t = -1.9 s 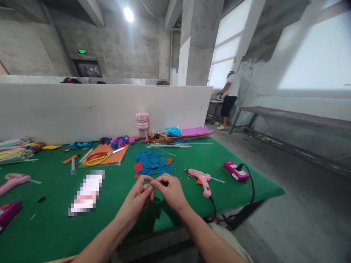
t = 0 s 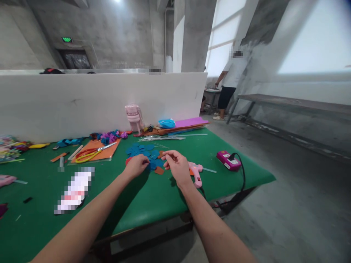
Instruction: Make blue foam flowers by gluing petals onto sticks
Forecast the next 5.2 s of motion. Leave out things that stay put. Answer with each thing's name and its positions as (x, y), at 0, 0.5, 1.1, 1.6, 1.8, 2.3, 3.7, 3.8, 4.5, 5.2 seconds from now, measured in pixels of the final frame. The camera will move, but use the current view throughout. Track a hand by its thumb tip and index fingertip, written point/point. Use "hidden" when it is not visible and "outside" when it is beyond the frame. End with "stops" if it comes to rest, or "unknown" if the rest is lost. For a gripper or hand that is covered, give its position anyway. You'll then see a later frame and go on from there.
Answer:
pink hot glue gun: (196, 171) (196, 171) (196, 171) (192, 170) (191, 170) (173, 162) (143, 186) stops
blue foam petal: (151, 164) (140, 180) (140, 180) (137, 190) stops
thin stick: hidden hidden (130, 171) hidden hidden hidden (140, 176) stops
left hand: (147, 164)/(150, 165) (139, 179)/(139, 180) (137, 176)/(136, 177) (138, 184)/(135, 187) (138, 184)/(136, 186) (140, 186)/(138, 188) stops
right hand: (167, 155)/(164, 154) (143, 180)/(141, 181) (140, 180)/(139, 181) (196, 171)/(204, 177) (191, 171)/(199, 178) (179, 165)/(179, 165) (149, 195)/(146, 190) (150, 195)/(146, 191) (149, 195)/(147, 194) (149, 195)/(149, 197)

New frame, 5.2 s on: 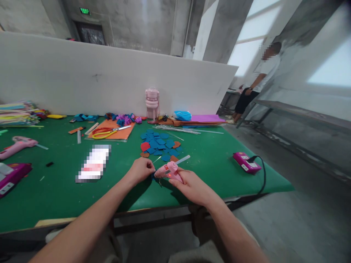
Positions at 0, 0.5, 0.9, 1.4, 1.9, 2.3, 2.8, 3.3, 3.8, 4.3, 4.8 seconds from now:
pink hot glue gun: (169, 170) (168, 171) (171, 170) (172, 169) (175, 166) (170, 169) (170, 170) (171, 170) (173, 168) (171, 168) (168, 170)

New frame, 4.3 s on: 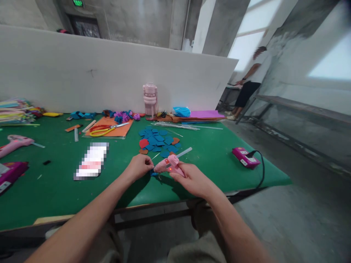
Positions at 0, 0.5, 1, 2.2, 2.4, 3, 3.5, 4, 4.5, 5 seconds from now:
pink hot glue gun: (169, 164) (166, 166) (168, 166) (206, 161) (206, 164) (228, 187) stops
blue foam petal: (154, 174) (152, 173) (152, 173) (156, 165) (157, 176) (170, 201) (174, 200) (193, 175) (194, 177) (193, 182)
thin stick: (155, 156) (155, 157) (155, 157) (148, 163) (146, 165) hidden hidden (189, 188) stops
left hand: (154, 167)/(152, 169) (154, 167)/(152, 170) (153, 167)/(152, 170) (158, 161)/(152, 162) (161, 176)/(154, 174) (170, 194)/(168, 193) (176, 195)/(172, 192) (191, 198)/(191, 196) (193, 200)/(192, 199) (194, 201)/(192, 200)
right hand: (173, 174)/(172, 175) (169, 175)/(166, 173) (171, 175)/(168, 174) (204, 159)/(207, 167) (202, 160)/(207, 170) (172, 196)/(168, 193) (177, 195)/(173, 196) (198, 176)/(190, 175) (198, 178)/(192, 177) (198, 182)/(194, 182)

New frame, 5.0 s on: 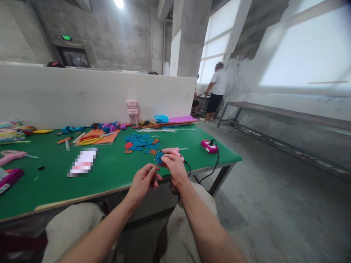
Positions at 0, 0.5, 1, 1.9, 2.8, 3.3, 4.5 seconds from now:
blue foam petal: (159, 158) (158, 158) (158, 159) (153, 155) (148, 160) stops
thin stick: (155, 163) (155, 163) (155, 164) (150, 161) (149, 185) (150, 186) (153, 177)
left hand: (157, 168)/(159, 171) (157, 167)/(159, 171) (157, 167)/(159, 171) (155, 167)/(158, 169) (146, 162)/(148, 166) (146, 162)/(148, 168) (148, 163)/(149, 162)
right hand: (161, 157)/(159, 158) (161, 157)/(160, 158) (161, 157)/(159, 159) (152, 163)/(150, 165) (147, 167)/(145, 168) (146, 167)/(144, 169) (148, 163)/(149, 165)

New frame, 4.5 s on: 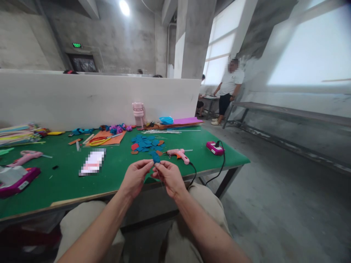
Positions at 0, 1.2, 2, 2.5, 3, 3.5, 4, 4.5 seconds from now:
blue foam petal: (156, 159) (149, 160) stops
thin stick: (160, 178) (150, 171) (151, 170) (150, 170) (150, 170) (151, 170) (150, 170) (148, 168)
left hand: (155, 163)/(156, 162) (151, 162)/(148, 164) (150, 161)/(147, 163) (150, 161)/(147, 164) (150, 161)/(145, 164) (149, 161)/(147, 162) stops
right hand: (155, 163)/(156, 166) (153, 169)/(150, 170) (153, 168)/(150, 171) (152, 169)/(149, 172) (152, 169)/(149, 172) (153, 167)/(152, 169) (151, 169)/(150, 171) (151, 170)/(148, 172)

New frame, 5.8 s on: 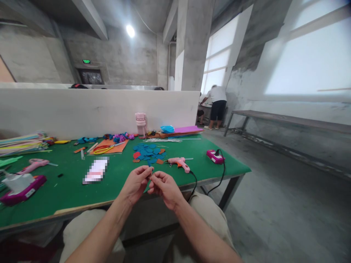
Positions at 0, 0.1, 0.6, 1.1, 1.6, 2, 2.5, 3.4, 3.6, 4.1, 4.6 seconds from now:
blue foam petal: (151, 167) (151, 168) (150, 168) (162, 162) (155, 166) (153, 166) (151, 171) (155, 165) (155, 165) (155, 167) (152, 171)
thin stick: (151, 176) (151, 176) (151, 177) (163, 181) (156, 181) (154, 181) (153, 182) (157, 184) (158, 185) (157, 184) (158, 188)
left hand: (153, 168)/(151, 172) (153, 169)/(150, 173) (154, 170)/(151, 174) (139, 162)/(140, 163) (149, 170)/(147, 172) (151, 171)/(152, 167) (153, 173)/(150, 175) (146, 168)/(139, 178) (146, 169)/(147, 174) (150, 172)/(149, 172) (152, 171)/(150, 175)
right hand: (153, 177)/(152, 180) (153, 177)/(152, 180) (152, 179)/(151, 180) (162, 170)/(162, 172) (156, 174)/(156, 176) (154, 176)/(154, 179) (151, 181)/(151, 182) (157, 175)/(155, 178) (157, 175)/(156, 178) (157, 175)/(156, 179) (155, 178)/(154, 181)

